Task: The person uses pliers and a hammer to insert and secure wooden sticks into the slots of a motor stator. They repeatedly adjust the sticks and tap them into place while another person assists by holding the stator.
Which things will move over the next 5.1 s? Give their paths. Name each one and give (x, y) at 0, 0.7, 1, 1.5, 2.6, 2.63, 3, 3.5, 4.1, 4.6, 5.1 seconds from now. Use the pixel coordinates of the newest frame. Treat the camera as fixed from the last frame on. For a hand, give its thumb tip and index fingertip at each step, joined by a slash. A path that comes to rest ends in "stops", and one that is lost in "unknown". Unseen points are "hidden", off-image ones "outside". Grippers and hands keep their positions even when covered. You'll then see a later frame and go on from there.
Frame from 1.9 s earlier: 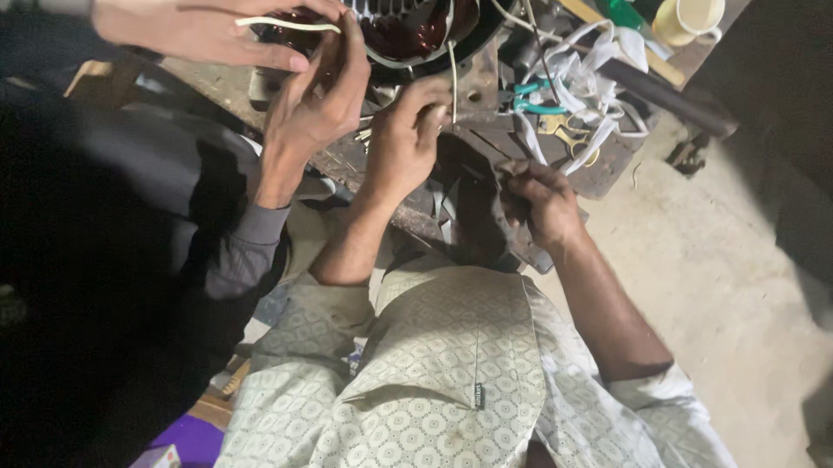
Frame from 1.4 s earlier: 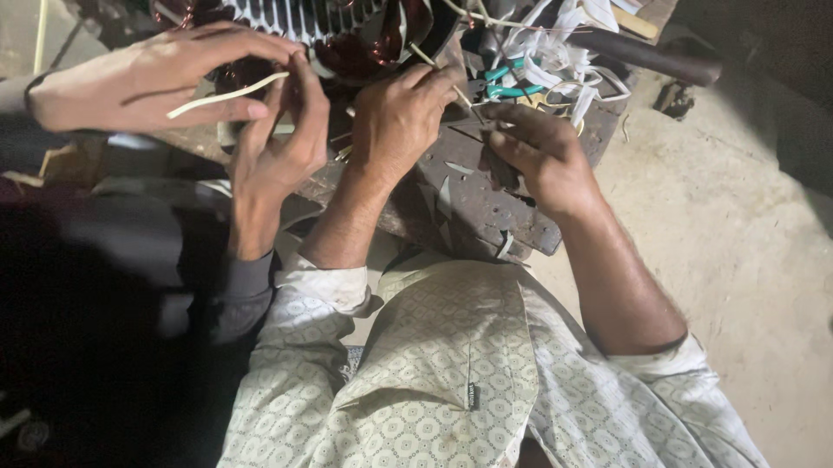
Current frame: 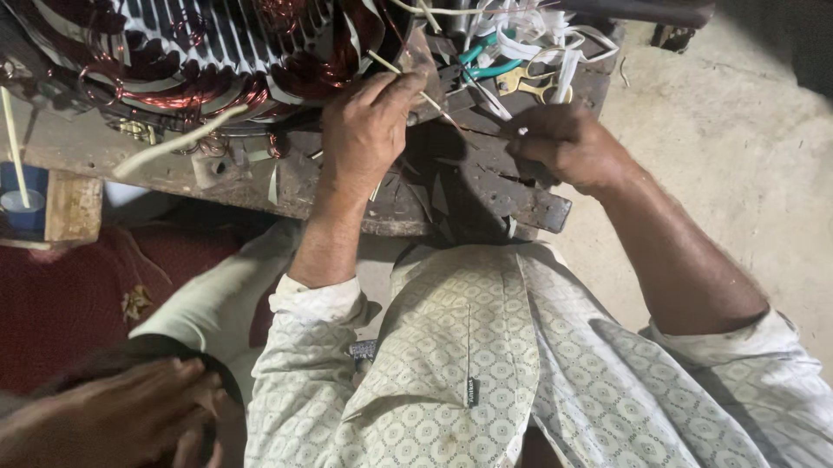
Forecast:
left hand: (411, 93)/(422, 69) (412, 96)/(417, 81) (412, 91)/(419, 73) (414, 96)/(420, 83) (415, 92)/(412, 78) (415, 93)/(411, 77) (414, 91)/(415, 79) (408, 90)/(410, 74) (418, 93)/(415, 82) (416, 98)/(414, 81) (421, 109)/(423, 88)
right hand: (508, 149)/(497, 133) (506, 146)/(497, 122) (459, 122)/(457, 109) (497, 127)/(476, 119) (423, 115)/(451, 88) (420, 117)/(451, 85) (468, 130)/(485, 134) (442, 102)/(450, 115) (457, 97)/(449, 118) (457, 105)/(443, 126) (474, 137)/(509, 132)

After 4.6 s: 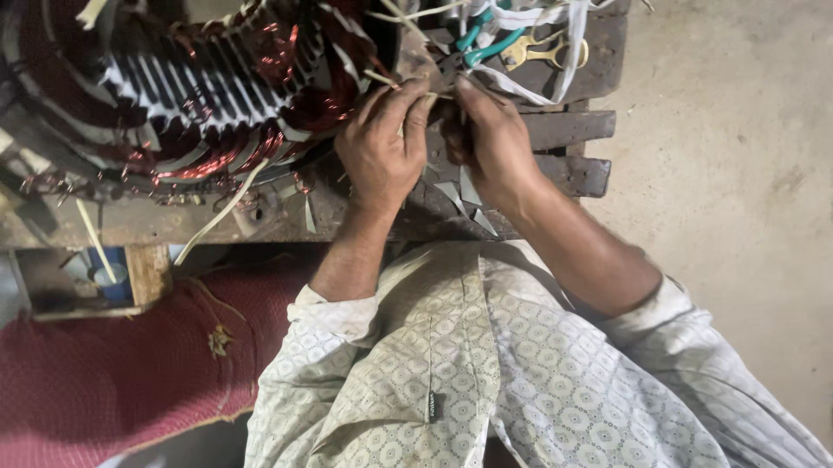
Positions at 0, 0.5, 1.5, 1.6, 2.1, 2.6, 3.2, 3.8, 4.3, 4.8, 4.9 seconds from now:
small metal scraping blade: hidden hidden (483, 83) (486, 82) (495, 77) (505, 72) hidden hidden hidden hidden hidden
right hand: (469, 91)/(459, 115) (493, 117)/(529, 102) (489, 104)/(488, 124) (536, 110)/(532, 126) (462, 116)/(467, 79) (481, 117)/(472, 89) (474, 111)/(455, 95) (450, 116)/(439, 100) (493, 123)/(471, 105) (548, 152)/(534, 132) (554, 152)/(544, 119)

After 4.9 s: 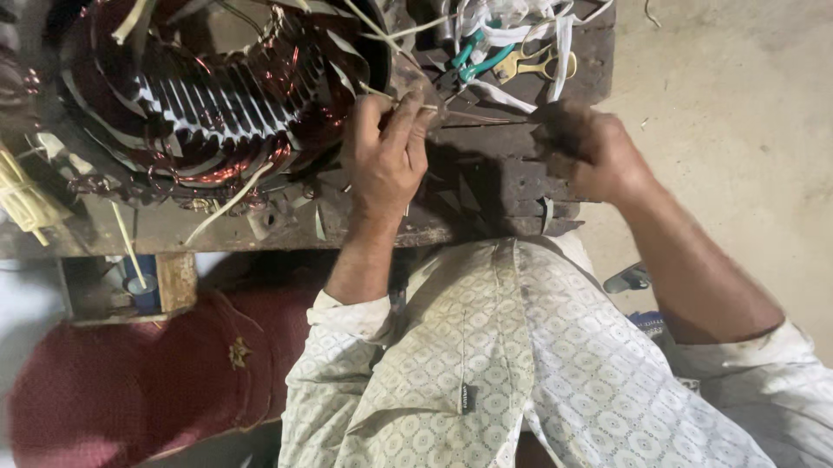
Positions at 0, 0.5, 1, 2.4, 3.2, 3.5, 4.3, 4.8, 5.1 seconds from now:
cream-sleeved copper lead wire: (424, 107) (412, 93) (422, 97) (425, 104) (422, 112) (430, 115) (436, 105) (435, 95) (430, 100)
left hand: (429, 113)/(418, 92) (406, 114)/(418, 90) (420, 103)/(417, 97) (417, 117)/(419, 102) (410, 117)/(423, 104) (416, 117)/(427, 107) (420, 109)/(433, 97) (427, 97)/(437, 87) (419, 99)/(430, 85)
right hand: (549, 159)/(538, 127) (453, 120)/(435, 88) (485, 113)/(468, 77) (467, 110)/(464, 96) (457, 114)/(462, 132) (496, 121)/(508, 106) (463, 126)/(462, 120) (508, 93)/(518, 75) (458, 117)/(467, 101)

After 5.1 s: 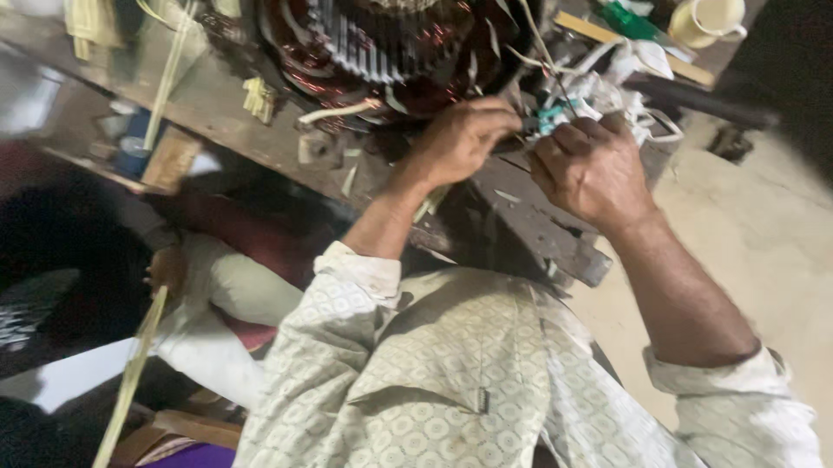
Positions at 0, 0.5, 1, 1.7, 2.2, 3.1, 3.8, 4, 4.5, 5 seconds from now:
cream-sleeved copper lead wire: (515, 138) (522, 145) (527, 142) (522, 151) (510, 158) (423, 116) (486, 102) (491, 108) (501, 122) (501, 122)
left hand: (505, 132)/(520, 126) (508, 135)/(525, 130) (515, 135)/(526, 130) (510, 140)/(527, 140) (501, 149)/(515, 150) (363, 123)/(398, 113) (502, 116)/(490, 104) (515, 136)/(509, 125) (545, 193)/(552, 174) (448, 162)/(454, 158)
right hand: (533, 165)/(548, 156) (549, 150)/(524, 169) (561, 173)/(587, 159) (572, 175)/(561, 167) (543, 243)/(538, 236) (579, 241)/(578, 232) (561, 241)/(558, 235) (563, 241)/(559, 236) (536, 242)/(533, 231) (492, 207)/(481, 193)

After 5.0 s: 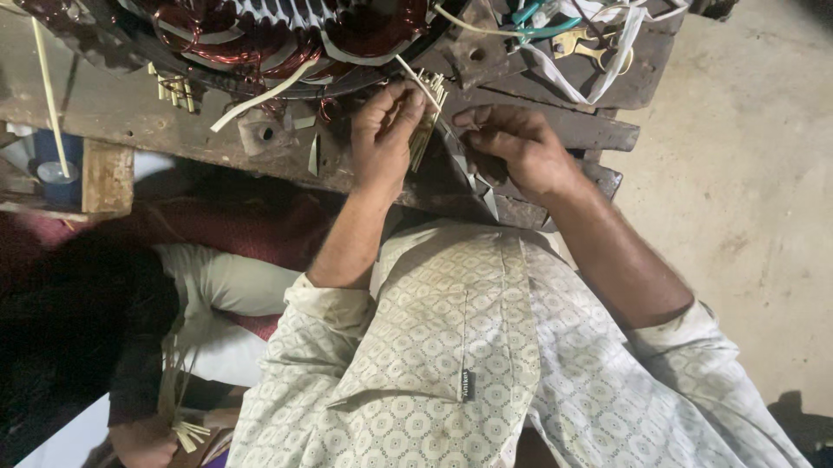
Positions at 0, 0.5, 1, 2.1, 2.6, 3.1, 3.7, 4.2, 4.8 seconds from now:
cream-sleeved copper lead wire: (431, 99) (427, 103) (422, 108) (415, 102) (419, 102) (414, 111) (412, 107) (420, 114) (413, 103)
left hand: (419, 97)/(425, 91) (420, 96)/(429, 91) (415, 97)/(425, 94) (413, 102)/(422, 95) (412, 101)/(422, 96) (405, 104)/(417, 93) (404, 110)/(411, 102) (415, 116)/(425, 90) (371, 103)/(409, 82)
right hand: (481, 140)/(466, 127) (439, 122)/(436, 119) (494, 170)/(482, 156) (484, 173)/(485, 153) (478, 166)/(477, 154) (449, 178)/(443, 175) (467, 183)/(464, 172) (466, 139)/(469, 127) (401, 112)/(441, 111)

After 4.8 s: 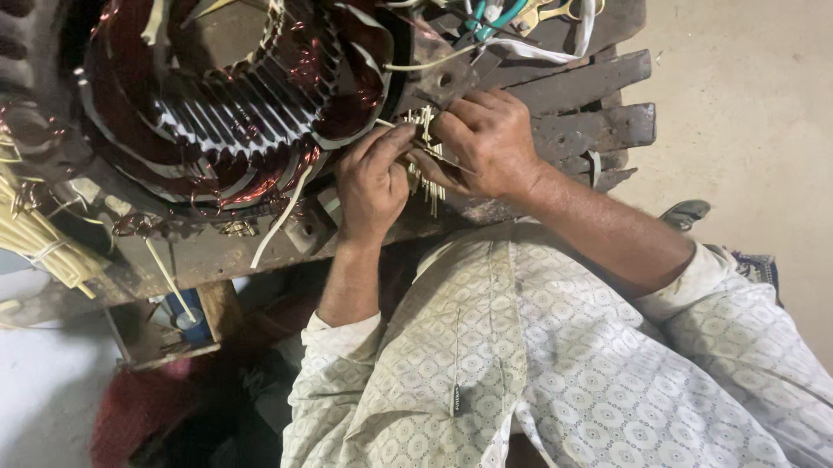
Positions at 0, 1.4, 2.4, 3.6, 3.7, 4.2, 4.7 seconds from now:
cream-sleeved copper lead wire: (419, 144) (431, 122) (432, 134) (434, 138) (431, 136) stops
left hand: (388, 157)/(410, 125) (404, 137)/(417, 112) (425, 136)/(423, 124) (424, 145)/(422, 134) (424, 144)/(421, 135) (428, 139)/(424, 133) (422, 141)/(421, 139)
right hand: (415, 152)/(448, 134) (443, 126)/(449, 141) (555, 134)/(553, 152) (516, 137)/(516, 132) (521, 141)/(513, 124) (523, 134)/(521, 119) (544, 107)/(544, 102)

